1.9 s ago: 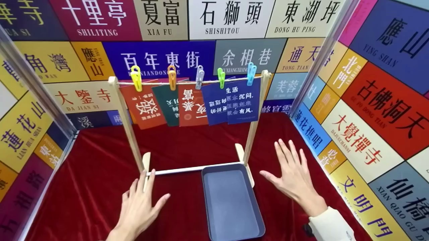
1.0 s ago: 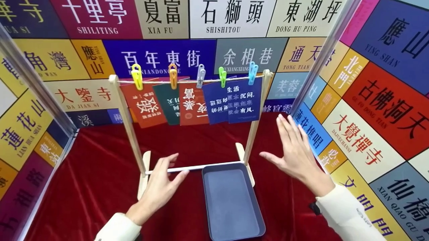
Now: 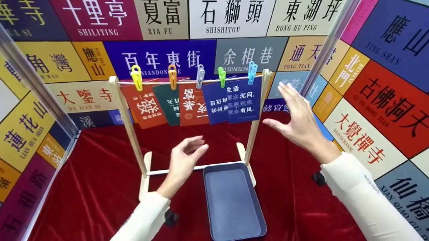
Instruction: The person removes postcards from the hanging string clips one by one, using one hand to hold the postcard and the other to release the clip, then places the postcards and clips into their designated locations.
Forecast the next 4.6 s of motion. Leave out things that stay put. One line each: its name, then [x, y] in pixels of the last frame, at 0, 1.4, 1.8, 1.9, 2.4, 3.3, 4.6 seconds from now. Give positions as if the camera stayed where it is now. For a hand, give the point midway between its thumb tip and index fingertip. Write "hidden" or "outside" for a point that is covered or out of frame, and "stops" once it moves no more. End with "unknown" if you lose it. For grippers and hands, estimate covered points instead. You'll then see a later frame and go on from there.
left hand: [209, 139] [231, 121] [232, 119] [233, 118] [232, 118] [238, 117] [236, 119]
right hand: [276, 102] [255, 66] [254, 64] [252, 64] [251, 62] [252, 67] [254, 61]

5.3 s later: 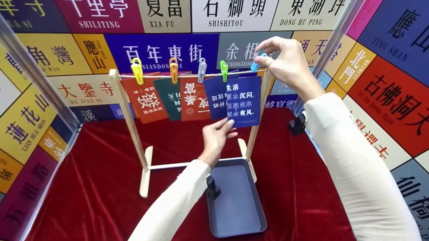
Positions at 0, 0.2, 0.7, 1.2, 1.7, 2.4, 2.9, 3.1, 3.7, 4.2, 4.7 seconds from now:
blue postcard with white 生活 text: [243, 102] [244, 105] [239, 108] [234, 109] [233, 109] [221, 115] [223, 118] [226, 118] [224, 128] [220, 137] [215, 144]
light blue clothespin: [258, 63] [257, 63] [255, 60] [254, 64] [252, 68] [248, 76] [245, 83] [244, 86] [242, 95] [239, 103] [238, 111]
left hand: [236, 116] [236, 117] [232, 121] [226, 123] [225, 123] [213, 130] [216, 132] [218, 133] [217, 142] [212, 151] [209, 157]
right hand: [259, 53] [257, 52] [261, 56] [261, 61] [259, 64] [256, 72] [254, 79] [253, 82] [250, 91] [247, 98] [246, 107]

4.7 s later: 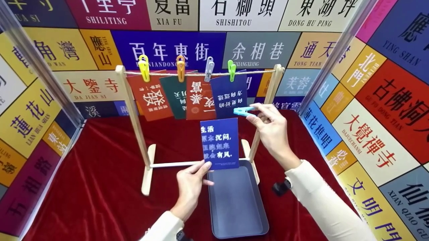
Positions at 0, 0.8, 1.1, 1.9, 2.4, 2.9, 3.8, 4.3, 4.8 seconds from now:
blue postcard with white 生活 text: [220, 144] [211, 150] [209, 154] [200, 165] [194, 172] [187, 176] [180, 182] [180, 189] [181, 189]
light blue clothespin: [244, 112] [239, 122] [238, 127] [237, 138] [234, 146] [232, 152] [229, 163] [229, 167] [228, 170]
left hand: [213, 158] [205, 163] [203, 167] [194, 178] [188, 184] [181, 188] [175, 193] [175, 197] [175, 197]
right hand: [252, 108] [248, 118] [245, 122] [244, 133] [242, 141] [239, 147] [235, 159] [236, 163] [234, 165]

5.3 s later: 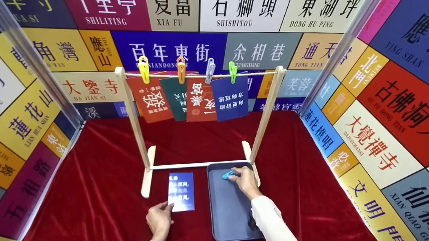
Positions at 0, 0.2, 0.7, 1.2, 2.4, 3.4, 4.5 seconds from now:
left hand: [175, 198] [175, 199] [175, 198] [175, 199] [175, 196] [182, 192] [188, 187]

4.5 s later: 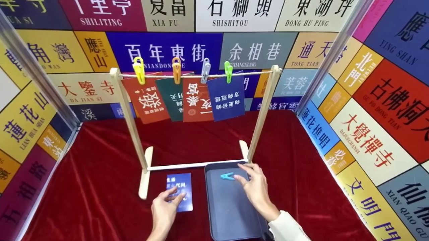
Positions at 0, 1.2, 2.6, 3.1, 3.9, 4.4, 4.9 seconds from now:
left hand: [186, 187] [193, 179] [198, 167] [197, 163] [197, 155] [200, 150] [202, 146]
right hand: [240, 167] [246, 161] [243, 153] [245, 149] [243, 144] [244, 137] [243, 132]

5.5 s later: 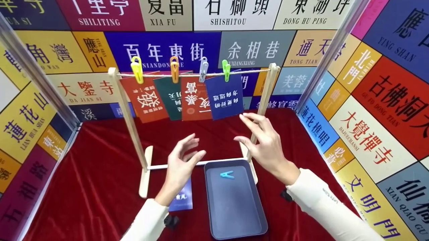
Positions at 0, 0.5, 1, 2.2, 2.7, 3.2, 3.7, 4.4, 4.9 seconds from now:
left hand: [204, 140] [206, 136] [208, 131] [209, 123] [210, 117] [211, 113] [211, 110] [212, 109] [216, 111]
right hand: [242, 125] [242, 119] [242, 113] [247, 96] [243, 88] [239, 81] [235, 76] [232, 71] [229, 68]

